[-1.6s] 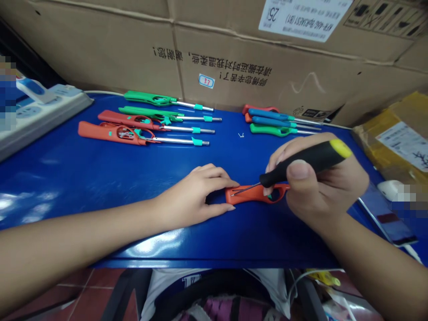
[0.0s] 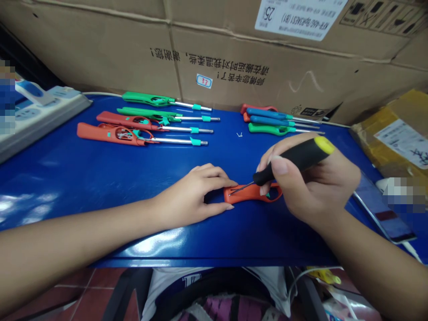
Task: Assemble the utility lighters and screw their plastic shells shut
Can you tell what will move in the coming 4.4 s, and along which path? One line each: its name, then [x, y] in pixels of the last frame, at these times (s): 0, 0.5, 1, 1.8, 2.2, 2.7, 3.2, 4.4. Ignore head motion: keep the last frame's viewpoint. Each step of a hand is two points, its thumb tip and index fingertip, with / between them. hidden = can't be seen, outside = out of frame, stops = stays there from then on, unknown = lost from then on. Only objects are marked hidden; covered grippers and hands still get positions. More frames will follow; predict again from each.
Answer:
black and yellow screwdriver: [286, 164] [281, 161] [279, 163] [283, 169] [287, 172] [287, 176] [281, 165] [277, 170]
right hand: [266, 162]/[269, 166] [283, 159]/[282, 123] [275, 173]/[303, 120] [283, 182]/[304, 116] [332, 195]/[271, 151] [302, 184]/[303, 130] [283, 174]/[287, 133] [275, 180]/[277, 141]

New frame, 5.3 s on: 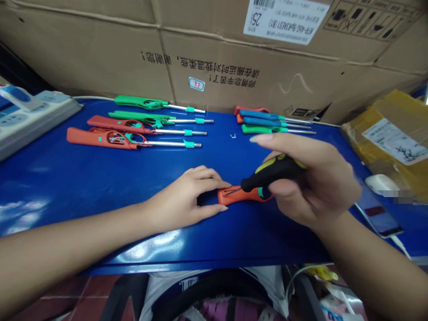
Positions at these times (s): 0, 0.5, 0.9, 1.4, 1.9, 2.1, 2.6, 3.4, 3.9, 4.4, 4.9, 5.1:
black and yellow screwdriver: [267, 174] [263, 168] [259, 170] [259, 166] [270, 180] [263, 169] [258, 182] [262, 174] [263, 172] [264, 170] [260, 173] [263, 172]
assembled orange utility lighter: [254, 194] [255, 193] [254, 193] [250, 194] [238, 196] [249, 194] [248, 195] [252, 194] stops
right hand: [267, 181]/[253, 142] [280, 171]/[261, 123] [273, 180]/[261, 124] [257, 178]/[257, 135] [248, 186]/[255, 152] [266, 178]/[258, 132] [258, 189]/[246, 153] [275, 177]/[259, 133] [282, 174]/[270, 122] [275, 174]/[266, 115] [267, 180]/[261, 127] [257, 179]/[256, 131]

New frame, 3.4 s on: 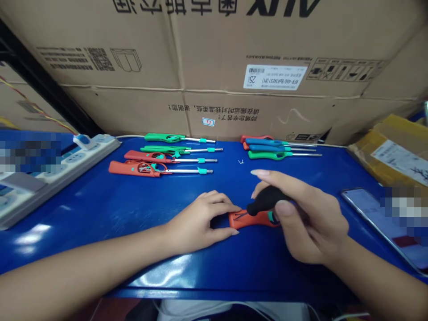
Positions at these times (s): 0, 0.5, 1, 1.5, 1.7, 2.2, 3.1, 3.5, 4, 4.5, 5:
black and yellow screwdriver: [263, 202] [264, 200] [266, 198] [261, 202] [263, 200] [257, 195] [262, 202] [256, 204] [255, 205] [253, 200] [257, 204]
right hand: [276, 203]/[257, 172] [282, 200]/[264, 165] [277, 201]/[262, 158] [270, 206]/[258, 167] [262, 205]/[255, 170] [264, 205]/[255, 168] [255, 209]/[254, 177] [256, 210]/[249, 182] [262, 214]/[248, 184] [258, 205]/[250, 176] [261, 209]/[248, 187]

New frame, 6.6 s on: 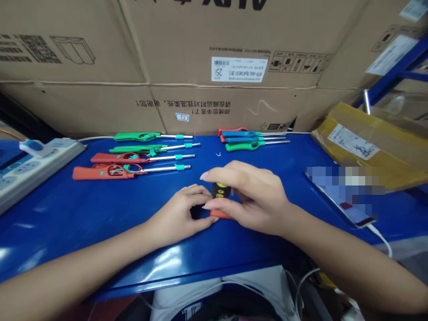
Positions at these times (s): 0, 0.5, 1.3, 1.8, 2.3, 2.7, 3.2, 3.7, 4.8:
black and yellow screwdriver: [220, 191] [235, 161] [225, 177] stops
assembled orange utility lighter: [226, 214] [237, 205] [205, 173] [209, 181] [209, 181] [205, 180] [218, 173] [251, 145] [247, 157]
left hand: [215, 216]/[217, 209] [206, 213]/[207, 200] [184, 167]/[187, 180] [201, 178]/[188, 199] [199, 180]/[187, 204] [196, 176]/[182, 202] [202, 182]/[210, 186] [242, 148]/[241, 143] [187, 158]/[189, 153]
right hand: [207, 208]/[202, 181] [230, 166]/[232, 161] [257, 165]/[251, 162] [236, 180]/[231, 181] [234, 181]/[236, 185] [234, 178]/[231, 177] [232, 172]/[226, 167] [254, 151]/[249, 135] [252, 160]/[252, 152]

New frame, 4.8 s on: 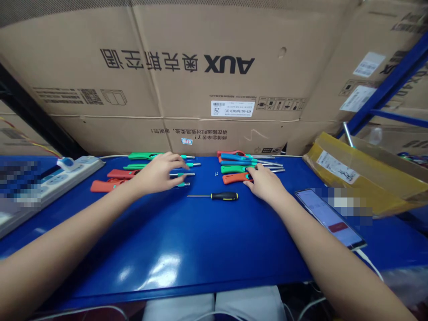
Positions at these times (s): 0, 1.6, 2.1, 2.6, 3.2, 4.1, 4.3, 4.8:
orange shell half with green button: [107, 186] [89, 218] [154, 211] [196, 204] [201, 209] stops
orange lighter shell half: hidden [192, 216] [192, 216] [199, 228] [199, 228] [203, 228] stops
lighter mechanism with metal tube: hidden [202, 215] [204, 216] [211, 226] stops
left hand: [187, 177]/[190, 172] [123, 194]/[115, 192] [170, 185]/[172, 182] [189, 187]/[189, 186] [194, 210]/[192, 206] [197, 236]/[192, 233] stops
right hand: [246, 180]/[246, 173] [229, 220]/[233, 219] [210, 224]/[205, 212] [208, 216]/[206, 206] [221, 203]/[221, 203] [218, 234]/[222, 224] [219, 233]/[224, 225] [213, 228]/[219, 226]

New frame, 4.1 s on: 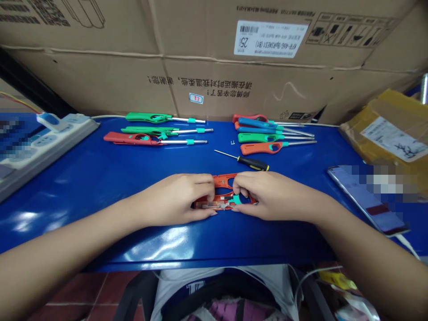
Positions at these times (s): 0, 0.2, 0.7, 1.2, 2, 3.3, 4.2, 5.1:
orange lighter shell half: [222, 204] [222, 205] [223, 206] [225, 202] [225, 203] [232, 210] stops
lighter mechanism with metal tube: [235, 201] [235, 201] [233, 201] [238, 193] [231, 199] [240, 186] [244, 191] [241, 188]
left hand: [214, 211]/[208, 207] [213, 211]/[207, 207] [214, 212]/[208, 209] [217, 211]/[209, 209] [217, 212]/[212, 209] [217, 214]/[218, 200] [219, 224]/[221, 197] [215, 226]/[223, 202]
right hand: [237, 209]/[242, 200] [238, 208]/[244, 201] [232, 203]/[239, 202] [237, 185]/[241, 188] [239, 207]/[240, 215] [250, 187]/[250, 185] [255, 190]/[261, 188] [252, 188]/[247, 182]

